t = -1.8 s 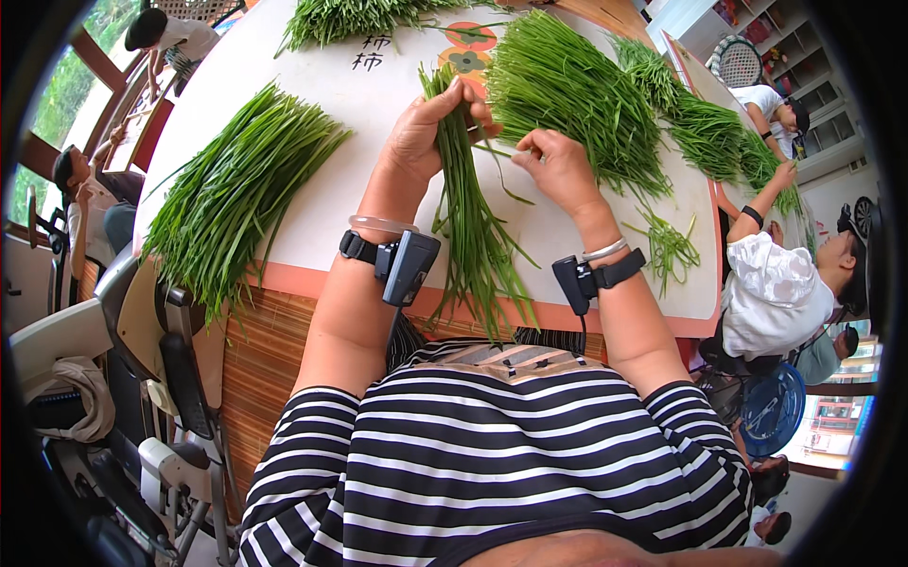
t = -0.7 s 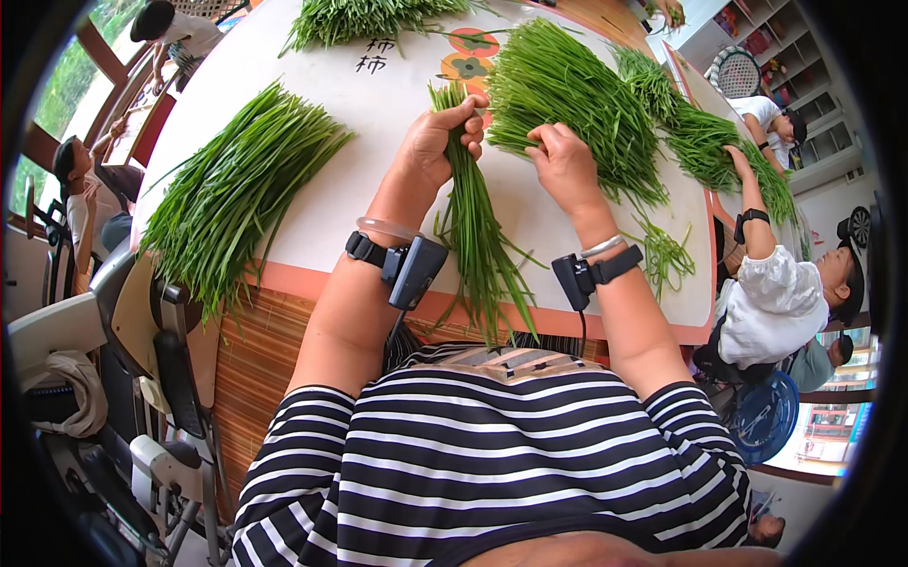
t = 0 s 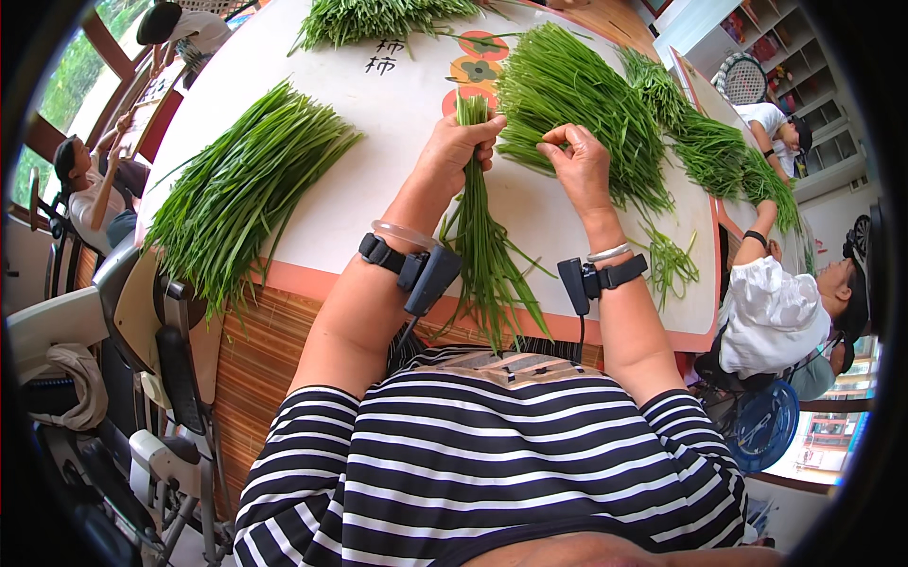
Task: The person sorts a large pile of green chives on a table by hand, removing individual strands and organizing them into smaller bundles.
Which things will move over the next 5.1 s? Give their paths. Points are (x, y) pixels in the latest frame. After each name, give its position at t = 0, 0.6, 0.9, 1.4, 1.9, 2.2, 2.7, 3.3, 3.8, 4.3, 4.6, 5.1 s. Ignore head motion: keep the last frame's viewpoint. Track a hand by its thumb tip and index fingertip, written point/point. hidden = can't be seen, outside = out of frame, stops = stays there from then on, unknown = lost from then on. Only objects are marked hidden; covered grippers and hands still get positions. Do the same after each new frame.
small bundle of green chives: (478, 217) (481, 208) (475, 215) (482, 221) (487, 219) (479, 205) (463, 205) (475, 206) (472, 214) (477, 211) (472, 215) (482, 218)
left hand: (504, 117)/(500, 119) (458, 83)/(471, 98) (478, 93)/(483, 110) (518, 130)/(515, 129) (516, 122)/(514, 121) (468, 86)/(482, 91) (468, 89)/(491, 92) (465, 80)/(479, 101) (497, 105)/(495, 117) (482, 92)/(490, 116) (499, 111)/(495, 118) (512, 120)/(508, 120)
right hand: (544, 145)/(552, 141) (532, 172)/(534, 174) (540, 157)/(544, 150) (526, 153)/(528, 154) (542, 151)/(546, 138) (544, 159)/(545, 154) (550, 145)/(553, 147) (543, 163)/(543, 161) (545, 147)/(547, 149) (539, 159)/(542, 153) (552, 143)/(556, 141) (544, 131)/(543, 128)

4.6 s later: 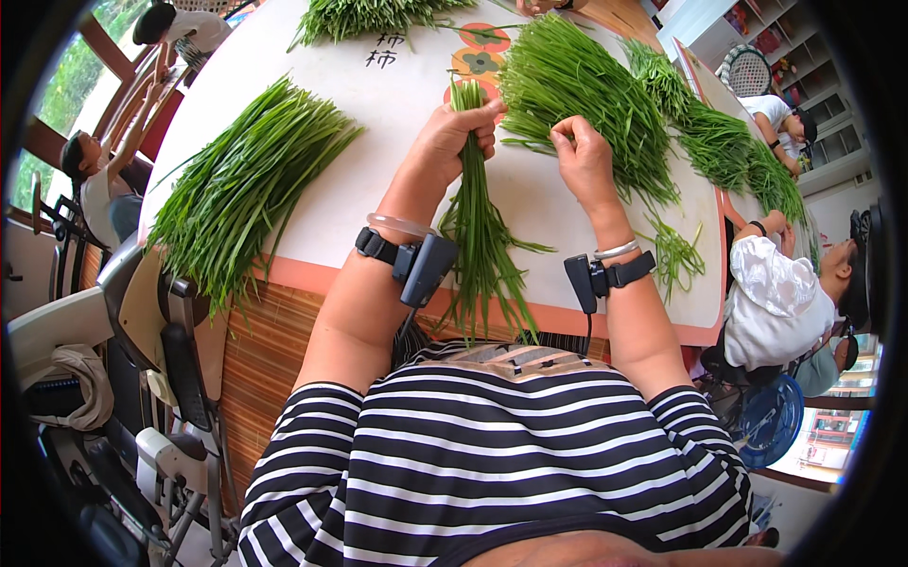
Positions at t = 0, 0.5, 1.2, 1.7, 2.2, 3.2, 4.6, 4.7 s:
right hand: (555, 134)/(559, 132) (547, 122)/(546, 118) (529, 149)/(532, 150) (537, 142)/(539, 139) (519, 146)/(522, 140) (551, 129)/(557, 127) (561, 124)/(567, 122) (560, 124)/(566, 120)

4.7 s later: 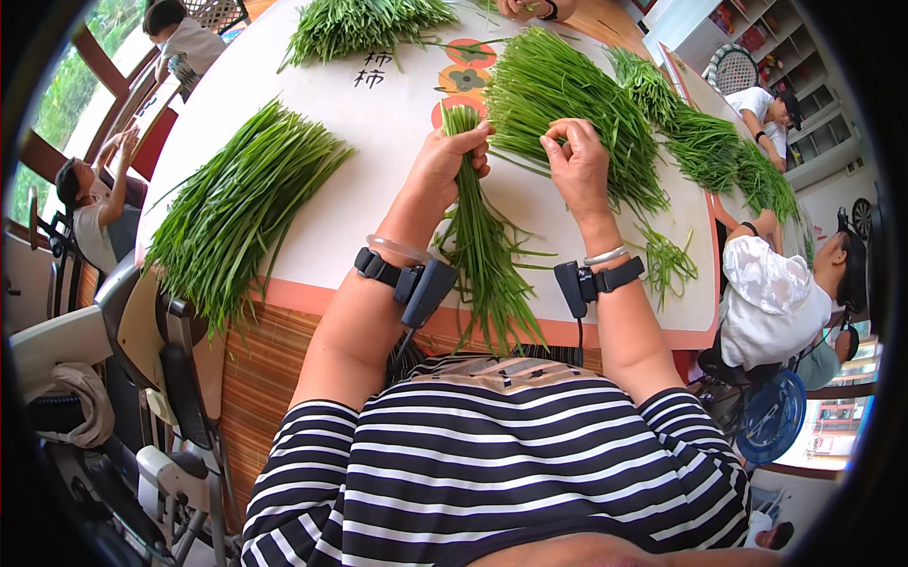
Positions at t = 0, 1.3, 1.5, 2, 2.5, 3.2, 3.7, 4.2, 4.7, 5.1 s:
small bundle of green chives: (477, 227) (469, 207) (457, 216) (472, 221) (471, 220) (478, 230) (483, 220) (430, 221) (443, 252) (468, 257)
left hand: (488, 125)/(491, 129) (431, 89)/(452, 101) (442, 94)/(459, 109) (489, 124)/(489, 127) (485, 134)/(486, 136) (479, 139)/(484, 136) (483, 126)/(482, 130) (380, 104)/(389, 101) (412, 159)/(417, 161) (451, 171)/(458, 171)
right hand: (546, 139)/(552, 134) (537, 181)/(540, 184) (532, 166)/(536, 166) (519, 151)/(523, 152) (528, 157)/(531, 148) (530, 144)/(537, 142) (517, 153)/(525, 144) (535, 131)/(540, 124) (508, 162)/(512, 160) (523, 157)/(528, 155)

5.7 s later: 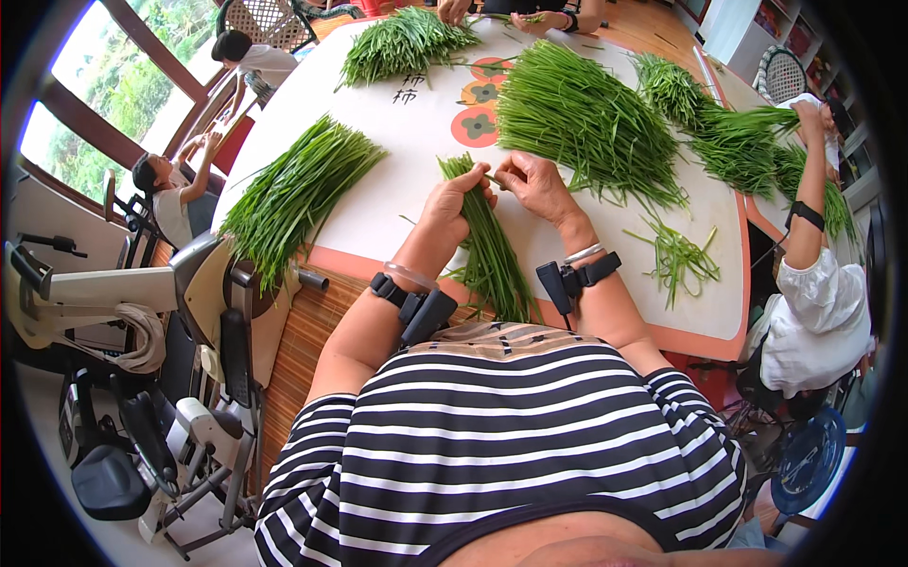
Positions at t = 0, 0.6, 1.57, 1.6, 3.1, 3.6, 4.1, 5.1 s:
small bundle of green chives: (487, 238) (484, 237) (506, 228) (506, 228) (495, 230) (498, 214) (495, 206) (489, 253)
large pile of green chives: (586, 118) (586, 118) (586, 118) (586, 118) (586, 118) (581, 118) (578, 123) (558, 136)
left hand: (479, 164)/(485, 166) (470, 163)/(477, 170) (494, 144)/(499, 149) (493, 144)/(499, 148) (478, 152)/(485, 156) (486, 138)/(489, 145) (496, 142)/(498, 150) (445, 176)/(453, 183)
right hand: (505, 168)/(506, 169) (537, 145)/(539, 143) (520, 151)/(522, 145) (519, 152)/(522, 147) (519, 162)/(522, 161) (605, 60)/(618, 67) (584, 69)/(595, 75) (523, 152)/(528, 150)

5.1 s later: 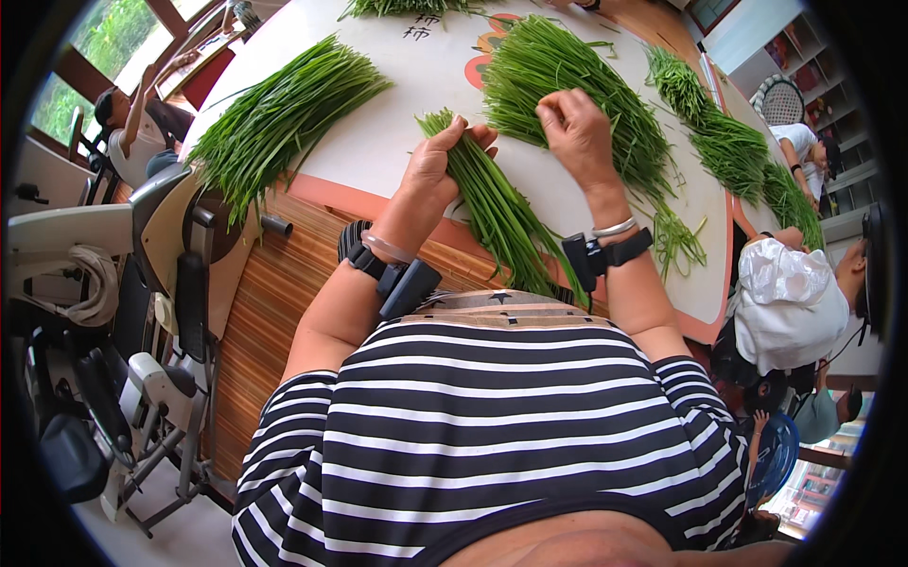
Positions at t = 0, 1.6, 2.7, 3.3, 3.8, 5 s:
small bundle of green chives: (491, 201) (493, 201) (482, 204) (455, 201) (452, 192) (477, 211)
left hand: (455, 115)/(463, 123) (475, 116)/(484, 124) (456, 115)/(471, 112) (422, 113)/(431, 127) (441, 108)/(460, 134) (472, 133)/(480, 135)
right hand: (544, 104)/(549, 103) (540, 91)/(545, 85) (528, 150)/(531, 146) (567, 156)/(567, 154) (536, 128)/(539, 128) (533, 144)/(542, 141)

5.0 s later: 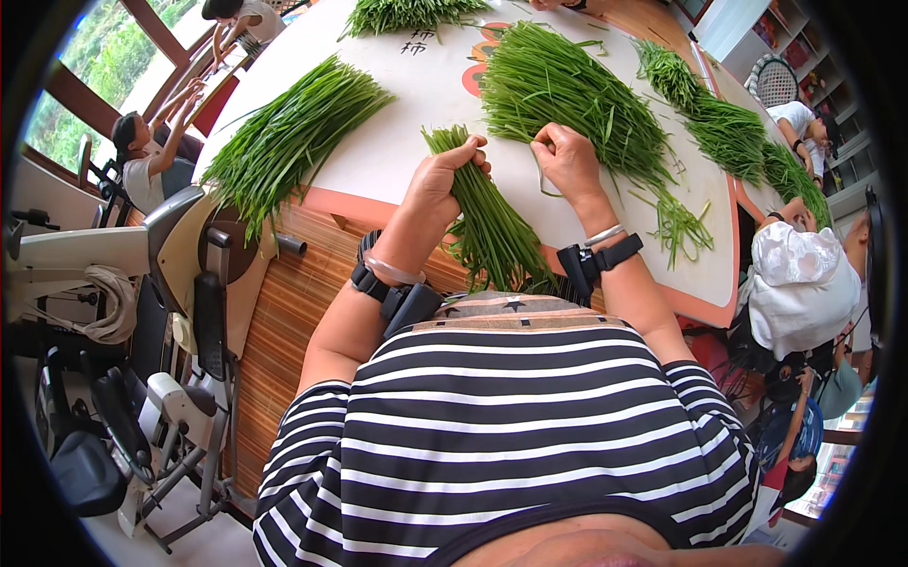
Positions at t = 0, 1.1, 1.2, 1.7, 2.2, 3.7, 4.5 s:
small bundle of green chives: (484, 213) (492, 208) (493, 208) (487, 210) (482, 207) (462, 190) (472, 194)
left hand: (472, 138)/(481, 140) (499, 135)/(500, 132) (500, 136)/(499, 136) (484, 139)/(485, 143) (474, 135)/(476, 143) (420, 106)/(437, 114) (441, 113)/(457, 114)
right hand: (532, 144)/(540, 142) (509, 148)/(513, 147) (510, 149)/(514, 147) (498, 157)/(501, 156) (528, 86)/(531, 83) (538, 76)/(542, 75) (488, 152)/(489, 139)

